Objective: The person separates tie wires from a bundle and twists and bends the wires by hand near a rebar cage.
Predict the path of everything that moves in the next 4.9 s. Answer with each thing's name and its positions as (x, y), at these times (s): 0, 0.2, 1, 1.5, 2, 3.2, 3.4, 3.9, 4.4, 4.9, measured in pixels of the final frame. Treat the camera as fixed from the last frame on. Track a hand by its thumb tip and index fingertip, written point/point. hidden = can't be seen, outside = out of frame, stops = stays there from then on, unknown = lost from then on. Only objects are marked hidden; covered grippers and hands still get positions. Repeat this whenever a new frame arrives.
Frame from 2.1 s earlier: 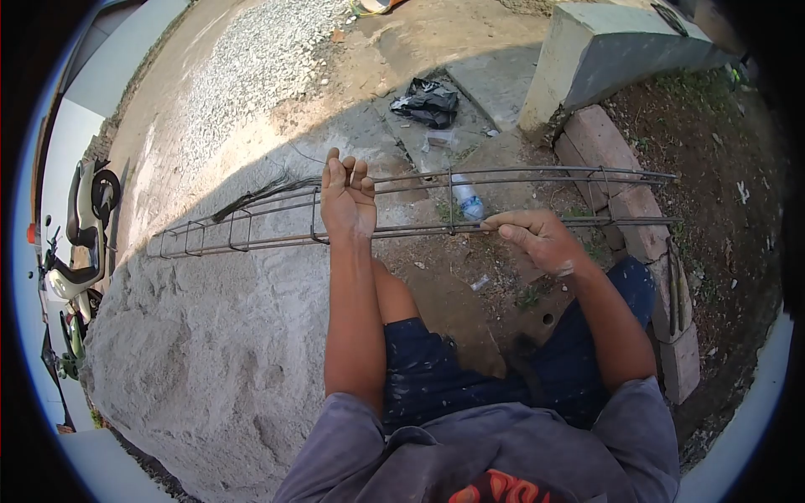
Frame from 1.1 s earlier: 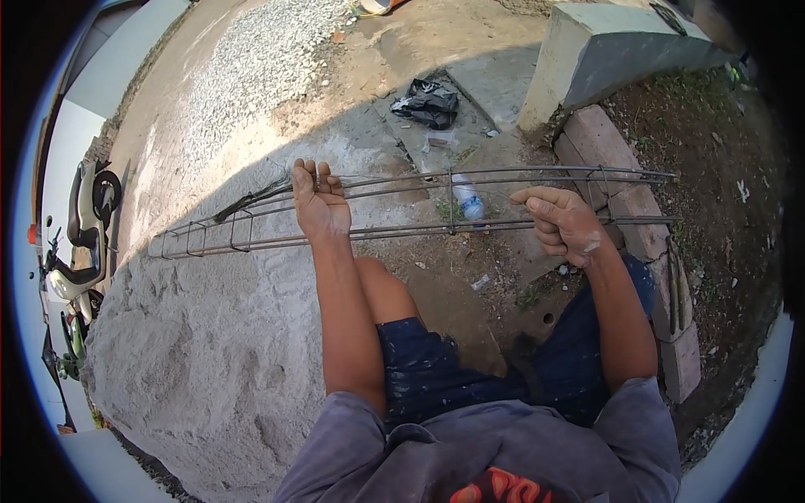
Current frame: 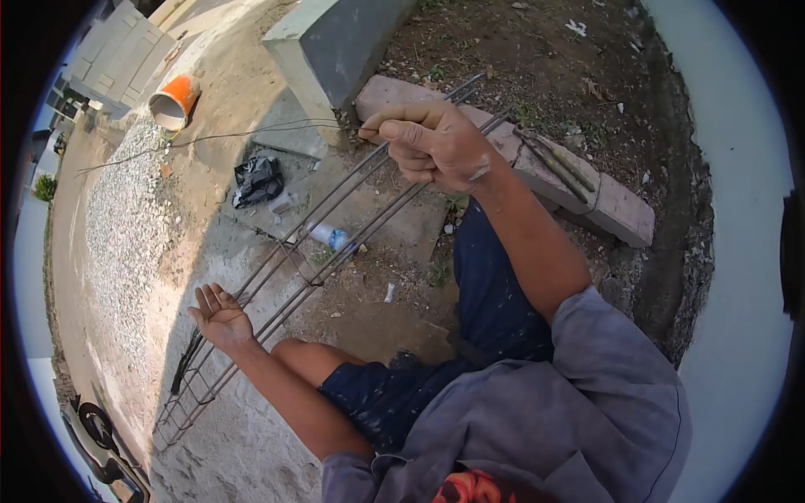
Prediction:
bundle of tie wires: (191, 351) (191, 351) (191, 351) (195, 341) (104, 315) (208, 229) (203, 238) (232, 239) (231, 254) (209, 272)
thin tie wire: (220, 136) (538, 47) hidden hidden hidden hidden hidden hidden hidden hidden
left hand: (189, 309)/(199, 288) (201, 283)/(213, 263) (218, 369)/(220, 363) (172, 380)/(183, 384) (166, 395)/(165, 374) (229, 237)/(235, 219) (228, 252)/(233, 231) (259, 259)/(263, 238) (256, 269)/(262, 246) (236, 280)/(243, 268)
right hand: (389, 127)/(367, 132) (553, 64)/(536, 48) (443, 169)/(438, 148) (395, 216)/(385, 201) (307, 257)/(295, 243) (310, 245)/(300, 243) (312, 258)/(299, 253) (315, 273)/(319, 275) (310, 268)/(319, 273) (315, 296)/(315, 286)

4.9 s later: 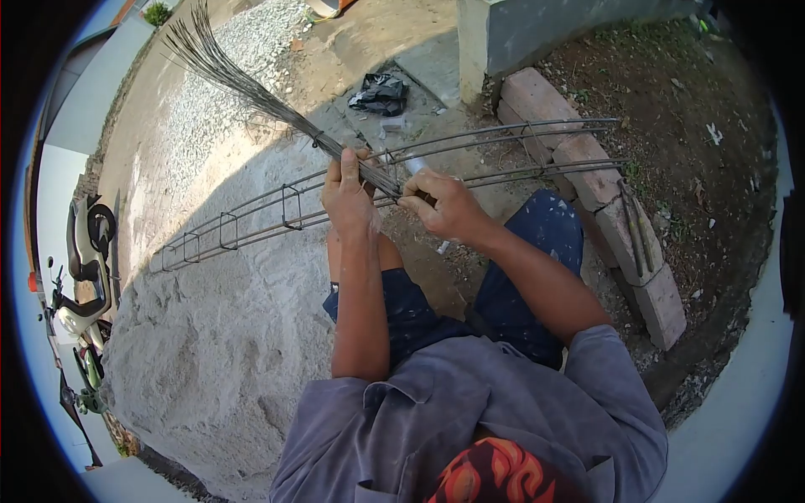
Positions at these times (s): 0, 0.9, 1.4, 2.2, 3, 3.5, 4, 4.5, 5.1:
bundle of tie wires: (320, 137) (281, 178) (259, 216) (275, 232) stops
thin tie wire: hidden (359, 218) (582, 170) (388, 191) (343, 147) (463, 185) (423, 157) (432, 177) (505, 156)
left hand: (347, 153)/(356, 149) (285, 185)/(292, 183) (261, 234)/(268, 231) (360, 177)/(370, 167) (331, 148)/(347, 144) (471, 235)/(479, 245) (402, 132)/(415, 134) (430, 167)/(433, 166) (461, 221)/(461, 202)
right hand: (406, 203)/(410, 195) (404, 231)/(409, 232) (606, 182)/(596, 173) (422, 211)/(398, 192) (436, 176)/(434, 142) (454, 145)/(450, 127) (435, 170)/(428, 168) (439, 187)/(441, 187) (554, 111)/(546, 104)

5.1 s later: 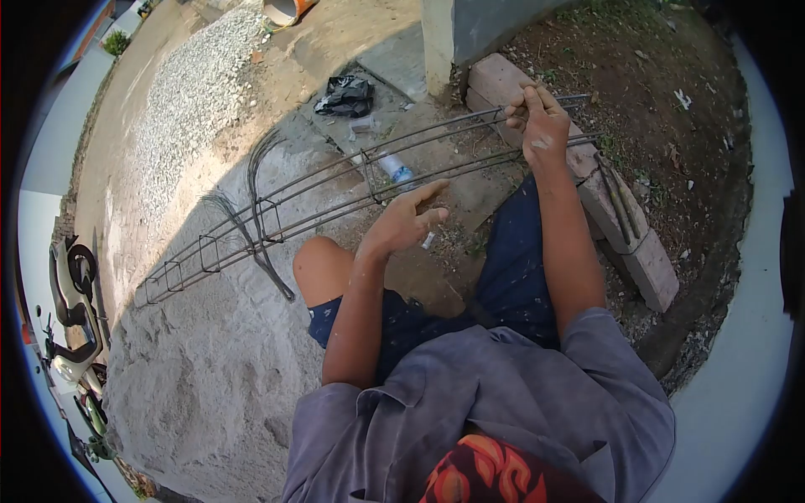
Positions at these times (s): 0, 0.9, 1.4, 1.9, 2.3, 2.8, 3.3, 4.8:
thin tie wire: (484, 141) (453, 144) (494, 174) (499, 189) (420, 197) (389, 179) (370, 181) (316, 166)
left hand: (448, 211)/(445, 192) (368, 188)/(384, 203) (425, 244)/(427, 263) (439, 266)/(445, 266) (413, 209)/(421, 203) (363, 178)/(373, 168) (340, 148)/(361, 134) (259, 172)/(269, 161)
right hand: (529, 91)/(520, 86) (552, 95)/(543, 88) (558, 96)/(551, 90) (549, 94)/(541, 88) (484, 111)/(458, 99) (408, 177)/(406, 188) (396, 207)/(387, 198) (412, 180)/(401, 193)

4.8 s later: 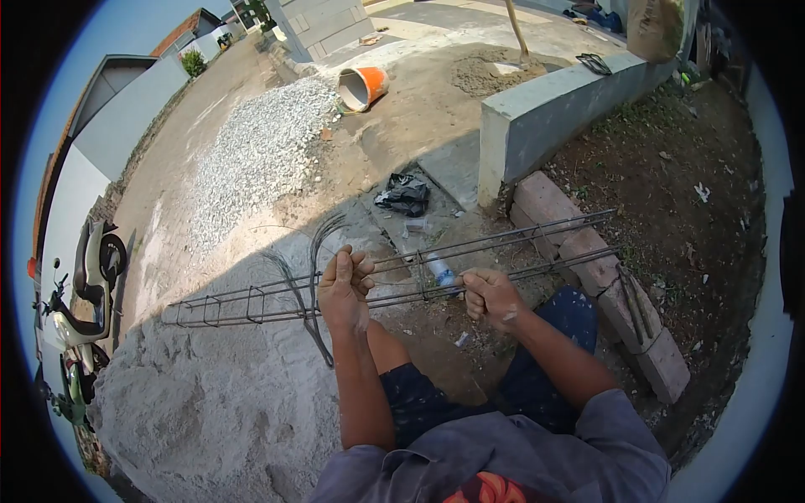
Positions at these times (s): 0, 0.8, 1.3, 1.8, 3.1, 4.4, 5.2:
bundle of tie wires: (309, 314) (309, 314) (309, 314) (309, 314) (309, 314) (301, 277) (356, 268)
thin tie wire: (390, 262) (412, 259) (413, 292) (395, 319) (397, 263) hidden hidden
left hand: (344, 255)/(351, 247) (338, 255)/(344, 249) (335, 252)/(344, 248) (324, 254)/(332, 249) (290, 275)/(295, 263) (292, 284)/(308, 281) (349, 274)/(373, 284)
right hand: (463, 286)/(452, 295) (483, 286)/(474, 294) (496, 315)/(486, 325) (472, 362)/(475, 360) (492, 270)/(484, 267) (473, 288)/(467, 269) (415, 322)/(413, 317)

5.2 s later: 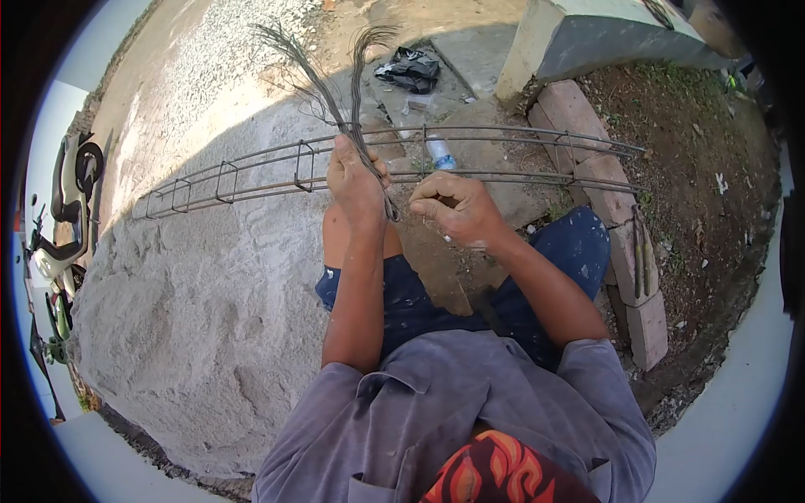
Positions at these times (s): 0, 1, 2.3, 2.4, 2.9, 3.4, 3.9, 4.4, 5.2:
bundle of tie wires: (350, 130) (236, 176) (263, 193) stops
thin tie wire: (400, 209) (425, 247) (419, 113) (444, 119) (510, 150) (525, 186) (499, 137) (526, 147) (542, 159)
left hand: (340, 137)/(370, 154) (225, 185)/(244, 178) (407, 97)/(413, 84) (438, 123)/(446, 113) (499, 193)/(507, 197) (505, 205)/(514, 210) (494, 130)/(497, 131) (519, 169)/(521, 163) (435, 162)/(458, 167)
right hand: (418, 208)/(417, 202) (521, 290)/(537, 291) (478, 241)/(482, 229) (500, 183)/(499, 166) (544, 128)/(530, 120) (538, 132)/(528, 123) (508, 154)/(499, 147) (536, 129)/(526, 129) (641, 150)/(637, 143)

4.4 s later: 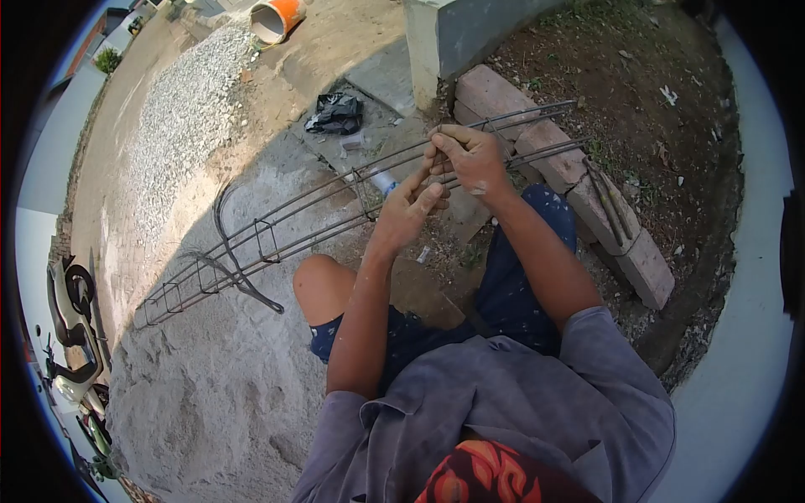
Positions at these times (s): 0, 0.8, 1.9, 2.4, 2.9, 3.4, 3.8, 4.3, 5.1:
thin tie wire: (435, 157) (459, 160) (475, 184) (491, 208) (489, 225) (453, 177) (367, 196) (348, 187) (329, 222)
left hand: (435, 181)/(440, 173) (355, 208)/(378, 203) (390, 264)/(400, 268) (419, 286)/(435, 282) (445, 307)/(452, 308) (443, 263)/(451, 260) (349, 178)/(358, 167) (310, 172)/(310, 158) (284, 180)/(289, 164)
right hand: (438, 137)/(429, 141) (562, 104)/(556, 99) (555, 102)/(550, 98) (545, 99)/(537, 94) (541, 98)/(532, 93) (477, 76)/(465, 67) (384, 212)/(378, 186) (383, 214)/(378, 201) (377, 258)/(368, 248)

